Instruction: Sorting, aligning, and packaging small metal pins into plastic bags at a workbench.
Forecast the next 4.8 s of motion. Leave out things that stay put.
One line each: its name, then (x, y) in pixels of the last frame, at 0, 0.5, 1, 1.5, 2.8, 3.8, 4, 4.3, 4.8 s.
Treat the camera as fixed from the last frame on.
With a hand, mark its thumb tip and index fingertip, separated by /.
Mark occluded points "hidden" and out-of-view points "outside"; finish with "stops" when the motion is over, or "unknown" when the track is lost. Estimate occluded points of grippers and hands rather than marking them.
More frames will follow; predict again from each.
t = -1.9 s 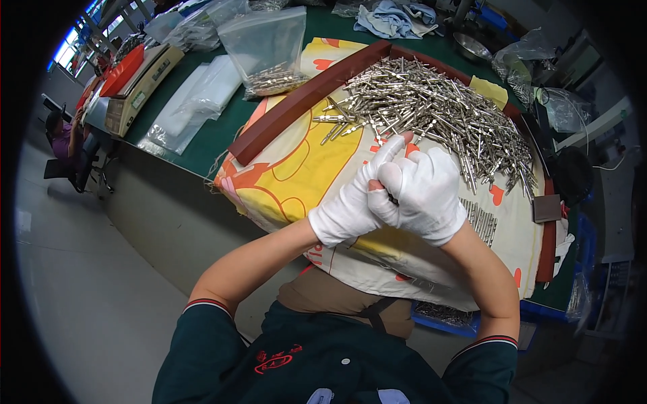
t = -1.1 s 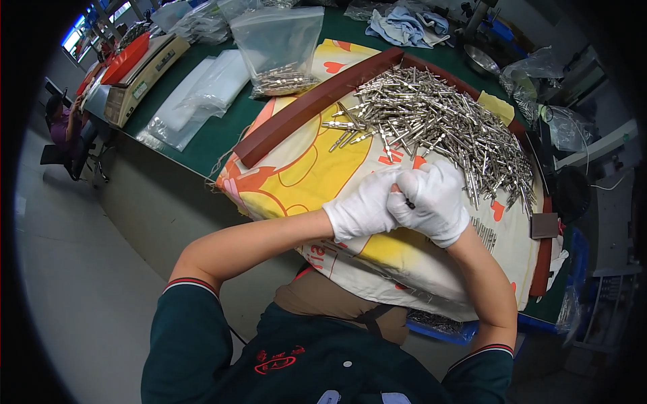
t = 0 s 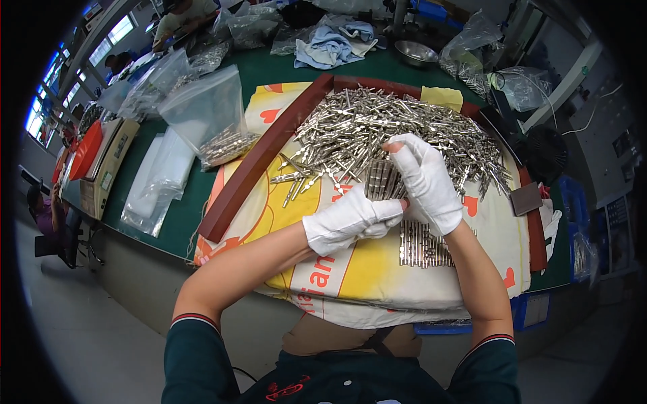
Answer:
bundle of metal pins: (384, 182) (376, 182) (375, 182) (376, 182) (379, 184) (371, 181) stops
left hand: (404, 209)/(400, 207) (389, 212)/(387, 211) (386, 198)/(393, 200) (386, 213)/(391, 215) (388, 214)/(387, 215) (381, 203)/(388, 202) stops
right hand: (379, 151)/(381, 160) (362, 186)/(356, 181) (374, 179)/(367, 185) (363, 191)/(361, 181) (361, 188)/(360, 182) (369, 178)/(360, 181) (370, 180)/(362, 183) stops

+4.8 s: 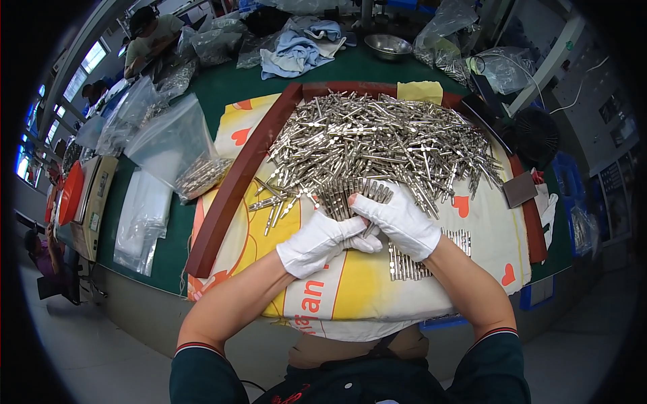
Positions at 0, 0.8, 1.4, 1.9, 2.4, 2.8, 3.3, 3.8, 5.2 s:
left hand: (365, 217)/(372, 211) (366, 218)/(372, 210) (367, 219)/(373, 211) (365, 219)/(372, 213) (363, 219)/(372, 205) (365, 217)/(374, 208) (371, 225)/(373, 221) stops
right hand: (349, 201)/(343, 205) (350, 195)/(349, 208) (350, 196)/(348, 205) (352, 194)/(346, 202) (351, 191)/(346, 200) (351, 194)/(347, 199) (337, 211)/(338, 201) (342, 204)/(342, 200) (346, 200)/(344, 197)

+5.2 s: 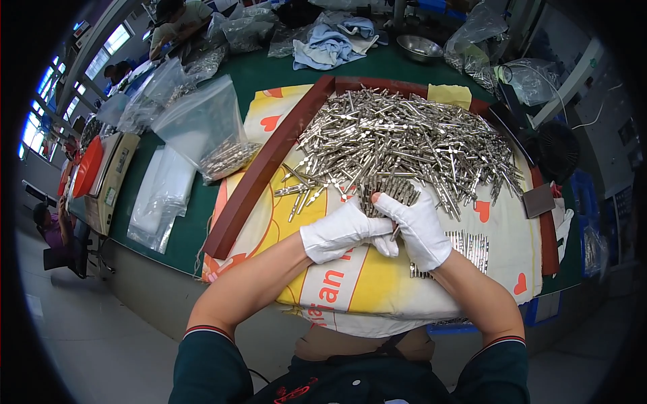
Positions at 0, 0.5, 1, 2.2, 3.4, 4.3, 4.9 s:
bundle of metal pins: (387, 195) (385, 195) (384, 195) (376, 226) (369, 223) (348, 238) (373, 244)
left hand: (394, 223)/(397, 221) (391, 221)/(395, 220) (392, 223)/(394, 216) (388, 247)/(392, 211) (401, 222)/(397, 209) (353, 241)/(346, 207) (372, 256)/(377, 226)
right hand: (372, 194)/(370, 191) (371, 194)/(370, 193) (369, 195)/(367, 190) (350, 233)/(371, 209) (376, 201)/(354, 194) (323, 240)/(343, 224) (345, 240)/(363, 236)

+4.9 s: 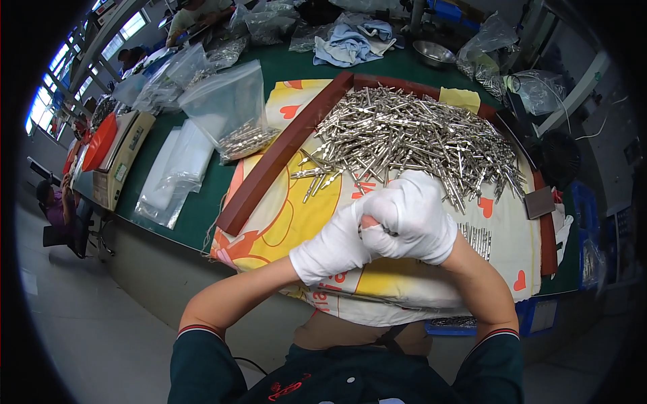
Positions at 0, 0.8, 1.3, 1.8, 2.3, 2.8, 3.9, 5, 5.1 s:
bundle of metal pins: (385, 227) (385, 179) (383, 177) (380, 178) (380, 178) (380, 177) (385, 178) stops
left hand: (383, 241)/(389, 211) (398, 207)/(399, 195) (394, 205)/(398, 206) (392, 201)/(395, 201) (395, 201)/(398, 197) (393, 199)/(396, 195) (395, 204)/(396, 203) stops
right hand: (361, 220)/(377, 217) (371, 189)/(364, 181) (380, 176)/(376, 186) (383, 175)/(376, 181) (383, 176)/(376, 188) (385, 175)/(377, 192) (381, 178)/(373, 176) stops

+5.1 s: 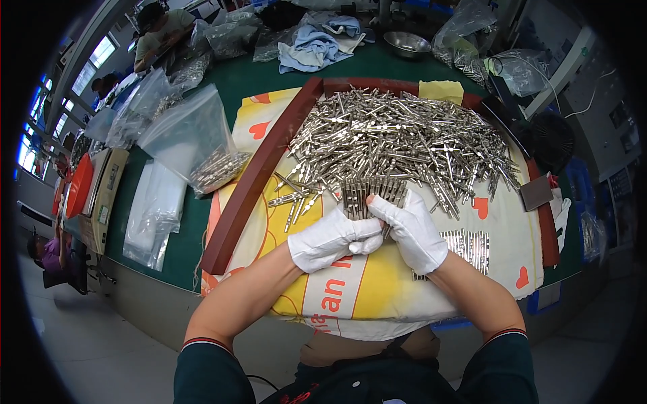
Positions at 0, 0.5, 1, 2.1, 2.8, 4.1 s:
left hand: (383, 223)/(384, 221) (382, 223)/(383, 220) (383, 223)/(385, 222) (386, 232)/(387, 225) (388, 232)/(390, 223) (169, 143)/(162, 117)
right hand: (367, 198)/(357, 193) (366, 198)/(358, 193) (367, 197)/(358, 194) (358, 201)/(359, 198) (361, 202)/(360, 198) (342, 222)/(348, 214)

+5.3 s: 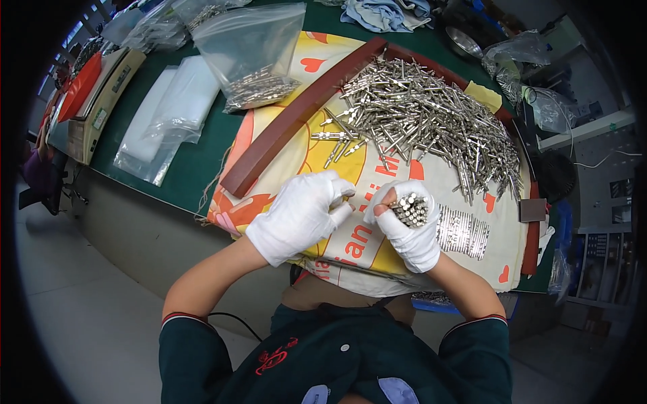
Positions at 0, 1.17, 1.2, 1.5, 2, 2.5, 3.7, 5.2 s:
bundle of metal pins: (409, 210) (387, 198) (389, 195) (391, 210) (382, 205) (397, 195) (396, 199) outside
left hand: (344, 211)/(343, 198) (372, 199)/(378, 184) (375, 198)/(380, 185) (383, 204)/(386, 193) (363, 188)/(361, 177) (339, 235)/(331, 227) (239, 46)/(239, 13) (232, 53)/(237, 47)
right hand: (368, 209)/(379, 198) (356, 200)/(367, 185) (357, 198)/(369, 182) (357, 211)/(367, 196) (355, 213)/(359, 203) (366, 195)/(376, 192) (365, 199)/(372, 194) (241, 3)/(245, 4)

